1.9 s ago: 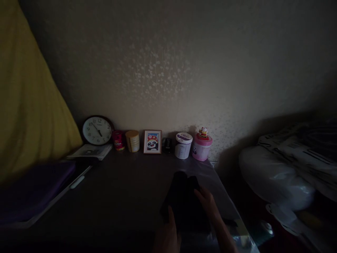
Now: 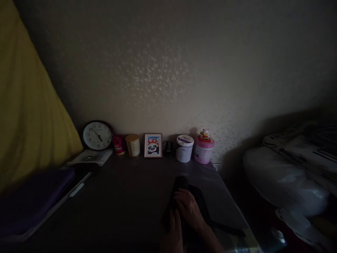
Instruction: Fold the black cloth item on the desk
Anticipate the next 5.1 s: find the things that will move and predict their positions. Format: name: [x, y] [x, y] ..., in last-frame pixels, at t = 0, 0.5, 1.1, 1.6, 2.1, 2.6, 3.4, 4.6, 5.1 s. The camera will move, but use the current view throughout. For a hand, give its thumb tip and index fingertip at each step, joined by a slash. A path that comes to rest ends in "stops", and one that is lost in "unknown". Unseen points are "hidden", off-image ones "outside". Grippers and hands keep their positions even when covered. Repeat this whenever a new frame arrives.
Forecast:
left hand: [178, 246]/[179, 212] [171, 240]/[176, 213] [176, 245]/[174, 212] [175, 245]/[173, 212] [175, 242]/[176, 212] [182, 238]/[178, 221] [169, 247]/[173, 215] [167, 234]/[163, 208] [166, 232]/[167, 214]
right hand: [179, 199]/[174, 198] [189, 180]/[185, 177] [207, 198]/[204, 202] [200, 191]/[197, 194] [187, 183]/[184, 182] [176, 186]/[175, 184] [179, 207]/[173, 204] unknown

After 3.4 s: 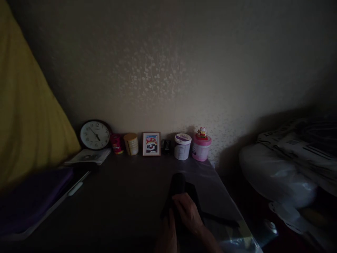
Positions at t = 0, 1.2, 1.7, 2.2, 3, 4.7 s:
black folding umbrella: [182, 205] [185, 203] [184, 208] [185, 212] [185, 206] [184, 205]
left hand: [168, 240]/[171, 210] [166, 227]/[162, 203] [165, 225]/[166, 209] unknown

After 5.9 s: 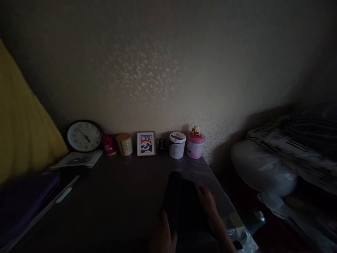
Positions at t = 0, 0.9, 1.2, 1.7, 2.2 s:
left hand: [170, 231]/[164, 213] [173, 234]/[166, 213] [175, 231]/[169, 223] [174, 228]/[168, 220] [172, 229]/[164, 208]
right hand: [199, 189]/[196, 187] [184, 186]/[183, 183] [174, 186]/[174, 181] [170, 189]/[166, 191] [166, 199]/[164, 200]

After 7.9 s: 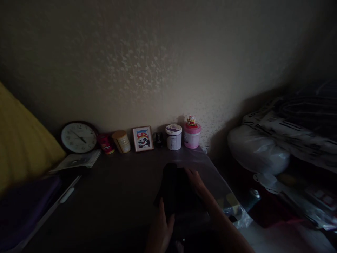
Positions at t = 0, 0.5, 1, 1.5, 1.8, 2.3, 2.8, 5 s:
right hand: [186, 168]/[183, 171] [181, 170]/[177, 171] [181, 175]/[176, 169] [176, 195]/[174, 183] [176, 195]/[175, 186] [176, 196]/[175, 187] [179, 182]/[176, 181] [175, 173]/[179, 170]

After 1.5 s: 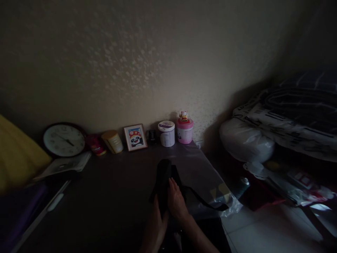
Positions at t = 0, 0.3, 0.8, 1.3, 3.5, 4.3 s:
black folding umbrella: [166, 186] [166, 186] [165, 186] [165, 186] [167, 182] [171, 180]
right hand: [171, 190]/[168, 179] [171, 190]/[170, 181] [171, 191]/[170, 183] [174, 177]/[170, 177] [168, 169]/[173, 165] [169, 170]/[177, 162]

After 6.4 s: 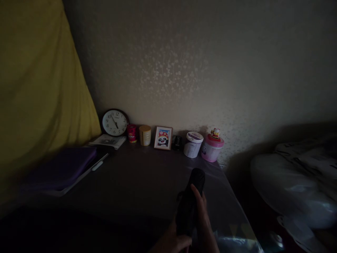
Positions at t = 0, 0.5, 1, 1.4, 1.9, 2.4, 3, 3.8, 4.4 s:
black folding umbrella: [190, 202] [189, 202] [189, 201] [185, 196] [184, 197] [184, 196] [183, 194] [181, 199] [181, 199]
left hand: [190, 239]/[185, 210] [187, 242]/[183, 206] [186, 232]/[177, 196] [180, 217]/[177, 192] [176, 219]/[178, 193] [176, 219]/[182, 197] [176, 221]/[181, 199] [168, 227]/[172, 201] [165, 223]/[173, 199]
right hand: [193, 185]/[193, 184] [192, 186]/[192, 185] [188, 187]/[190, 187] [187, 190]/[193, 185] [186, 197]/[181, 191] [191, 198]/[189, 198] [181, 192]/[178, 190] [192, 188]/[189, 187] [178, 190]/[172, 186]

